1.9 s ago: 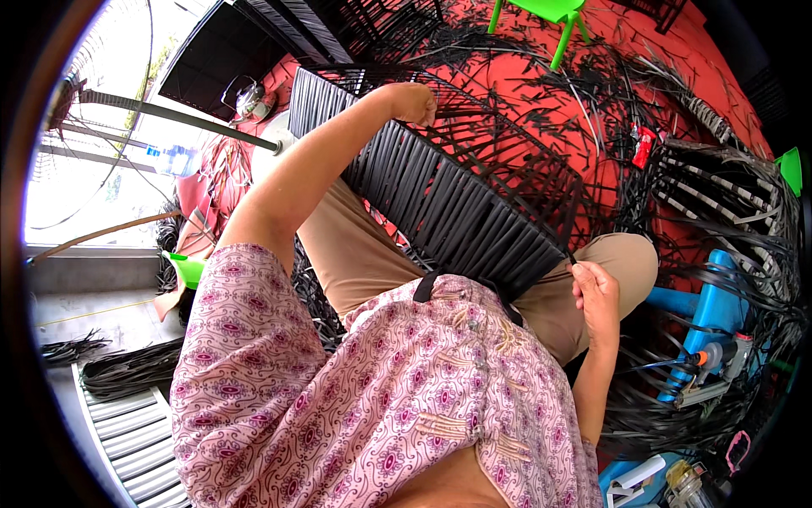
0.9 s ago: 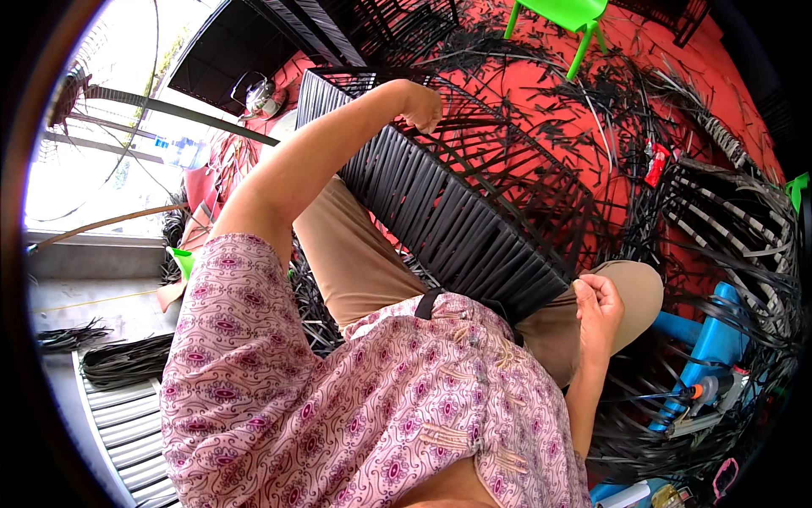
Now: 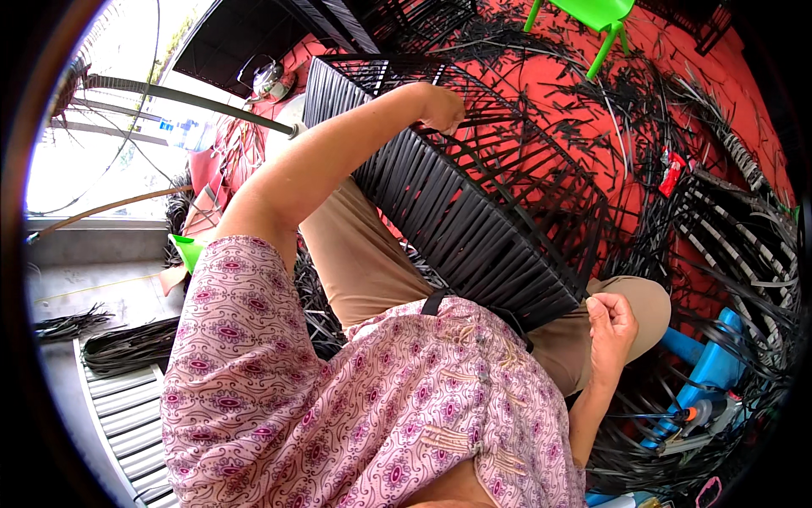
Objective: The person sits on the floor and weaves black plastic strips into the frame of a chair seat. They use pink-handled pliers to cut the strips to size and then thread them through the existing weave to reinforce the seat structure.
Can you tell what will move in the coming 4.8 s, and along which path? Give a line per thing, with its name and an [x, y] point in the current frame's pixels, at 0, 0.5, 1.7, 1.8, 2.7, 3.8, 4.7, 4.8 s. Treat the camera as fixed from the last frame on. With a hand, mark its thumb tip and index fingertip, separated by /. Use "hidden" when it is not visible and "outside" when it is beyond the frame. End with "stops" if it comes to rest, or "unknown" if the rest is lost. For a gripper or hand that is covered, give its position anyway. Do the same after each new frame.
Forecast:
black woven chair frame: [462, 197] [457, 193] [456, 195] [455, 193] [458, 190] [454, 188] [409, 168] [405, 168]
long black plastic strip: [523, 210] [520, 204] [514, 202] [513, 200] [509, 209] [505, 203] [400, 106] [401, 108]
left hand: [440, 130]/[444, 132] [435, 126]/[439, 128] [431, 119]/[435, 122] [429, 113]/[434, 118] [418, 128]/[412, 122] [424, 113]/[426, 114] [386, 88]/[382, 85] [388, 88]/[385, 88]
right hand: [593, 299]/[594, 301] [591, 296]/[593, 298] [586, 288]/[584, 289] [588, 289]/[584, 291] [594, 315]/[592, 314] [590, 300]/[588, 299] [414, 120]/[409, 116] [416, 122]/[411, 118]

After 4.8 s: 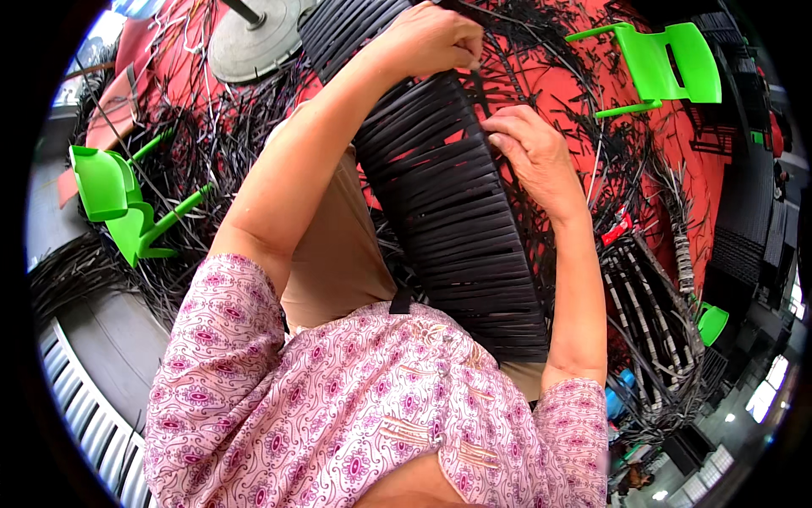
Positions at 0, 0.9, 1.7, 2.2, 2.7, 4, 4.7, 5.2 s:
black woven chair frame: [450, 178] [453, 177] [464, 161] [454, 171] [452, 173] [455, 165] stops
long black plastic strip: [482, 102] [488, 97] [511, 63] [484, 82] [474, 86] [496, 83] [488, 99] [481, 88]
left hand: [477, 62]/[469, 56] [475, 61]/[472, 60] [510, 51]/[507, 47] [444, 117]/[435, 110] [455, 122]/[444, 111] [456, 129]/[452, 120] [478, 81]/[487, 81] [471, 81]/[484, 87]
right hand: [497, 137]/[491, 126] [504, 112]/[498, 107] [518, 65]/[508, 62] [487, 91]/[485, 90] [485, 91]/[484, 90] [499, 89]/[492, 90] [489, 109]/[493, 109] [484, 96]/[484, 94]

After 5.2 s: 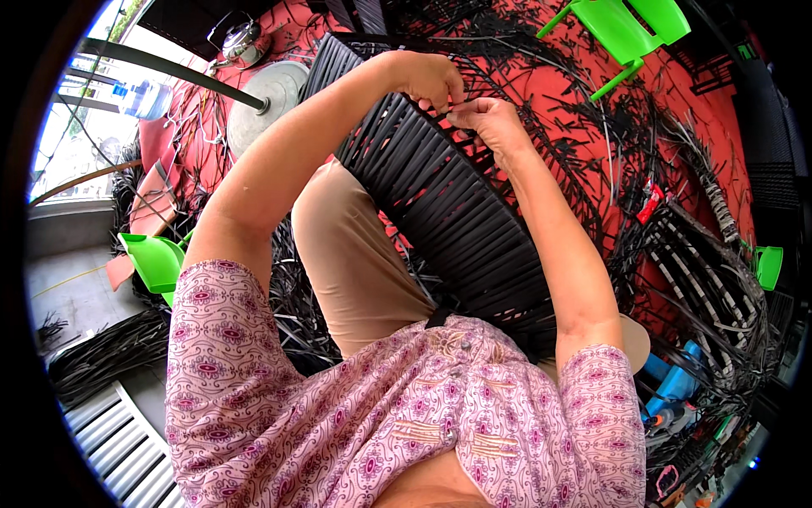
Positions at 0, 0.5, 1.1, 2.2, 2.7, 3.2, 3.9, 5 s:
black woven chair frame: [454, 188] [466, 197] [471, 200] [466, 198] stops
long black plastic strip: [449, 112] [473, 138] [479, 146] [452, 141] [455, 144] [457, 138] [451, 141] [446, 146]
left hand: [439, 109]/[454, 109] [425, 94]/[438, 95] [430, 101]/[436, 102] [404, 78]/[414, 77] [389, 82]/[396, 85] [386, 68]/[399, 69] [370, 63]/[377, 63] [364, 38]/[371, 35]
right hand: [451, 117]/[453, 115] [501, 170]/[505, 158] [505, 170]/[504, 167] [491, 171]/[494, 165] [496, 175]/[498, 168] [489, 168]/[495, 159] [489, 170]/[491, 174] [492, 176]/[495, 179]

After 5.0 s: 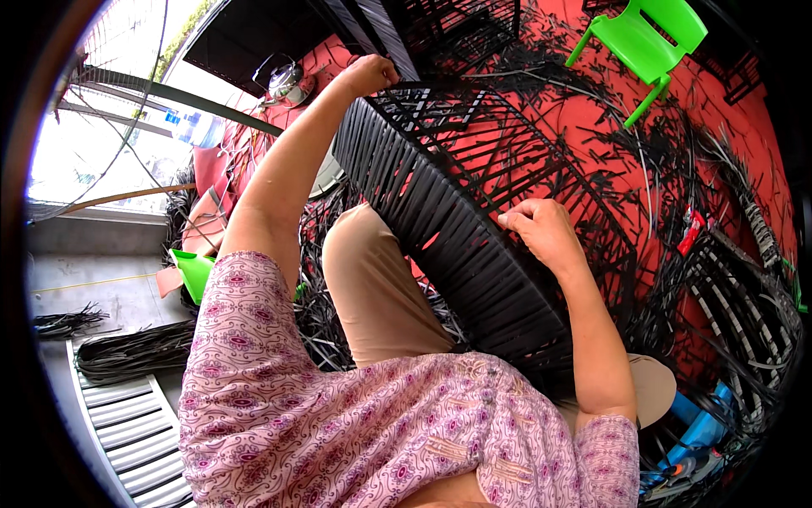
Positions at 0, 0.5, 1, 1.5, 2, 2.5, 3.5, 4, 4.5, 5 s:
black woven chair frame: [482, 235] [484, 234] [478, 236] [481, 234] [473, 224] [467, 206] [464, 201] [453, 200] [441, 197] [484, 232]
long black plastic strip: [467, 188] [469, 186] [461, 184] [462, 183] [450, 166] [456, 157] [446, 143] [432, 131] [389, 93] [630, 386]
left hand: [389, 84]/[396, 81] [389, 96]/[392, 88] [383, 99]/[376, 91] [384, 89]/[365, 90] [333, 69]/[333, 67] [351, 57]/[365, 79] [363, 67]/[376, 80] [334, 57]/[342, 71] [278, 59]/[291, 65] [356, 69]/[369, 66]
right hand: [505, 217]/[511, 220] [504, 217]/[509, 221] [498, 213]/[502, 217] [499, 212]/[502, 217] [512, 220]/[517, 215] [508, 220]/[516, 213] [511, 217]/[516, 212] [500, 227]/[515, 212] [486, 265]/[511, 220] [557, 328]/[595, 307]

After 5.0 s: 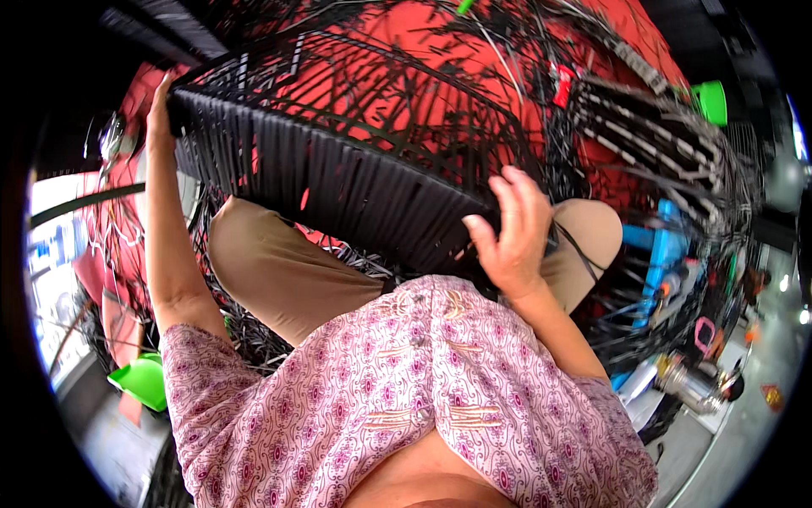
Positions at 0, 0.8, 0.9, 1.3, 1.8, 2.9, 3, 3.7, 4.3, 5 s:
black woven chair frame: [349, 165] [399, 157] [426, 155] [417, 156] [416, 160] [309, 62] [323, 57] [398, 129] [393, 157] [347, 155]
long black plastic strip: [568, 241] [568, 241] [568, 241] hidden hidden hidden hidden [578, 164] [540, 156] hidden
left hand: [164, 82]/[176, 72] [151, 64]/[116, 91] outside [595, 177]/[579, 155] [580, 169]/[570, 157] unknown
right hand: [473, 218]/[501, 179] [556, 171]/[581, 158] [560, 171]/[585, 161] [575, 189]/[591, 169] [620, 223]/[615, 210] [529, 19]/[524, 11] [540, 26]/[534, 17] [640, 252]/[636, 246] [632, 262]/[677, 244] [576, 223]/[584, 208]

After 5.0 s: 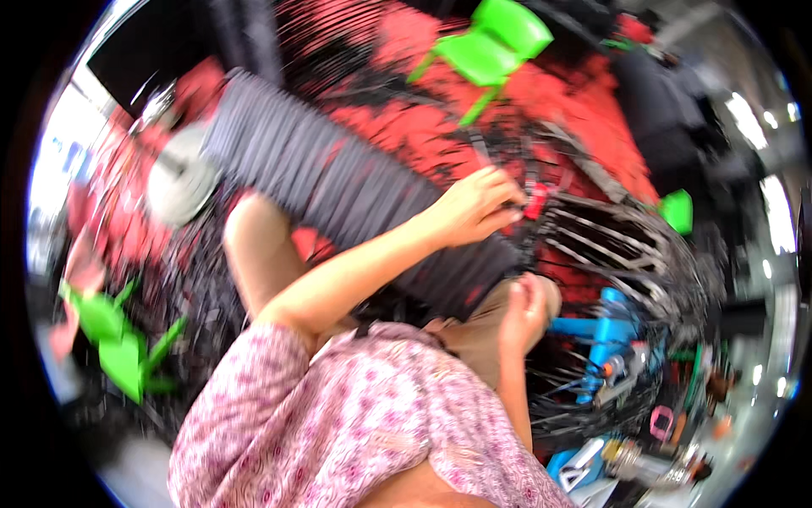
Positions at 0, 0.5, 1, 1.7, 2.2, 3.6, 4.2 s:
black woven chair frame: [362, 190] [359, 194] [358, 193] [438, 215] [448, 250] [450, 246] [457, 242]
left hand: [513, 218]/[517, 200] [223, 103]/[224, 101] [251, 77]/[251, 87] [306, 112]/[312, 120] [299, 190]/[309, 192] [293, 205]/[303, 204] [298, 199]/[307, 195]
right hand: [519, 287]/[528, 278] [531, 257]/[544, 246] [510, 240]/[512, 247] [591, 216]/[588, 225] [599, 235]/[592, 235] [599, 232]/[596, 232] [600, 231]/[597, 231]

